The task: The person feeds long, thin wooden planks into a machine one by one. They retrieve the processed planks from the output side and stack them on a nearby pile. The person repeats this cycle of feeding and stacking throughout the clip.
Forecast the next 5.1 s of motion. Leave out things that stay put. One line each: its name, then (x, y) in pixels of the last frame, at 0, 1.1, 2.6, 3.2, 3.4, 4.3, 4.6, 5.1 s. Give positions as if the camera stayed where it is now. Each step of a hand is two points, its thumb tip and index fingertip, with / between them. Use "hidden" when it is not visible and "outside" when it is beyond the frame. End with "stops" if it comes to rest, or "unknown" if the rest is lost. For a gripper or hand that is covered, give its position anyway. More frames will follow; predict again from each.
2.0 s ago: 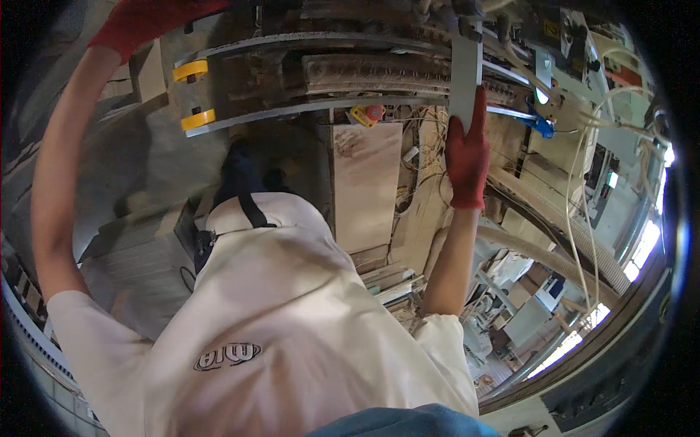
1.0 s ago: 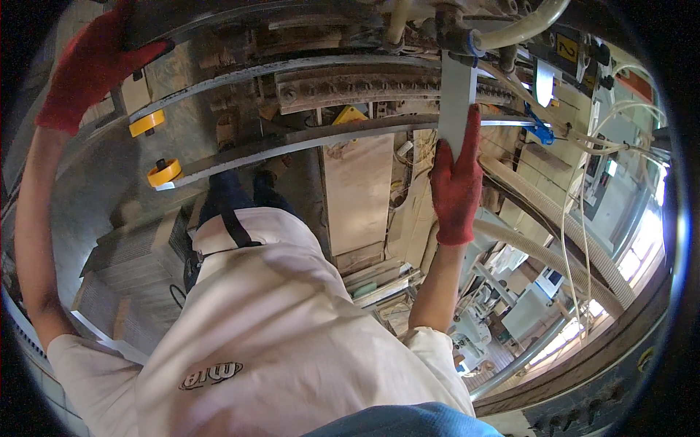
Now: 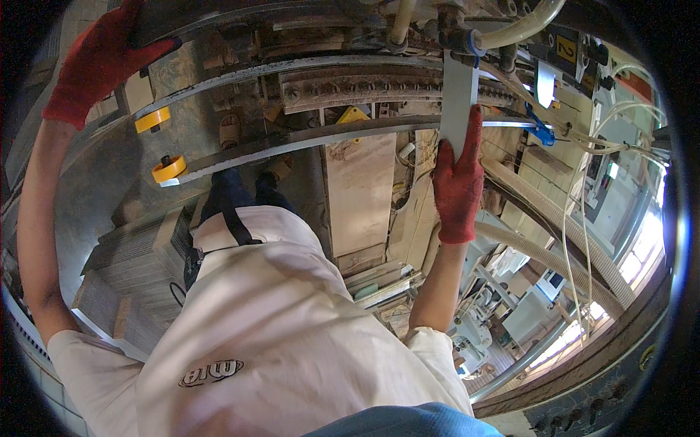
short pale grey plank: (458, 105) (458, 104) (445, 83) (422, 157) (410, 152) (404, 121) (402, 143) (402, 143)
long grey wooden plank: (173, 20) (171, 18) (122, 25) (78, 80) (64, 101) (123, 287) (182, 332) (212, 357)
left hand: (149, 43)/(144, 12) (151, 43)/(147, 7) (186, 30)/outside (191, 34)/(180, 0) (176, 42)/(169, 12) (138, 306)/(111, 310) (180, 349)/(174, 363) (210, 357)/(207, 362)
right hand: (448, 143)/(479, 108) (447, 142)/(479, 107) (432, 131)/(462, 97) (392, 189)/(431, 172) (386, 184)/(425, 162) (402, 164)/(443, 145) (275, 273)/(268, 248) (248, 274)/(231, 262)

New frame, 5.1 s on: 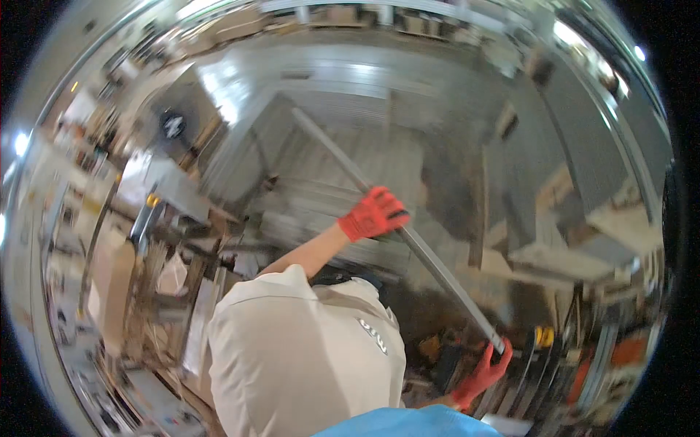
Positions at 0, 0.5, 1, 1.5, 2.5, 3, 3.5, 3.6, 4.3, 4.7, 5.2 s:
long grey wooden plank: (402, 227) (317, 212) (284, 212) (291, 182) (248, 154) (250, 156) (250, 163) (250, 159) hidden hidden hidden
left hand: (395, 220)/(404, 217) (291, 214)/(292, 192) (261, 220)/(255, 209) (248, 258)/(238, 245) (229, 199)/(215, 196) (229, 202)/(218, 197) (231, 210)/(232, 208) (232, 206)/(233, 205) (226, 195)/(223, 191) (259, 199)/(255, 193) (410, 226)/(416, 215)
right hand: (494, 344)/(503, 338) (494, 260)/(498, 253) (385, 168)/(379, 173) (312, 152)/(313, 157) (369, 319)/(370, 319) (367, 328)/(370, 329) (370, 315)/(371, 314) (369, 315)/(370, 314) (363, 323)/(364, 316) (417, 333)/(422, 338) (494, 414)/(496, 436)

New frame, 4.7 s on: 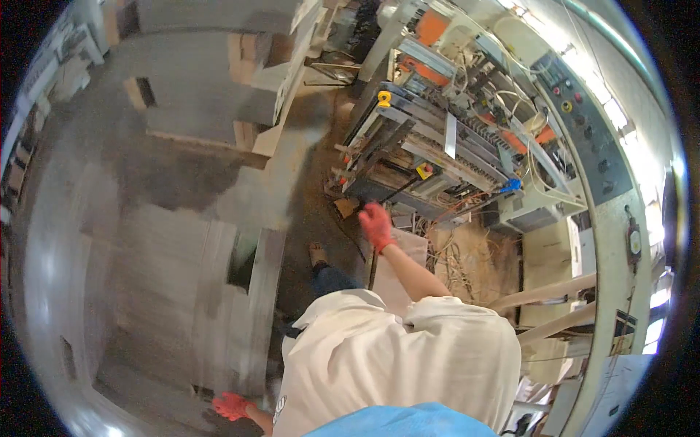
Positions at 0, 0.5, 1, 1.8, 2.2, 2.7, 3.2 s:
short pale grey plank: (451, 135) (448, 126) (414, 116) (216, 46) (113, 52) (87, 53) (75, 70)
left hand: (221, 395)/(214, 400) (256, 217)/(244, 208) (390, 131)/(381, 108) (227, 64)/(204, 69) (133, 75)/(110, 82) (97, 71)/(88, 66) (71, 99)/(65, 92)
right hand: (362, 214)/(365, 209) (432, 146)/(450, 144) (400, 157)/(411, 148) (247, 102)/(250, 75) (167, 101)/(159, 90) (111, 58)/(105, 61) (90, 72)/(88, 78)

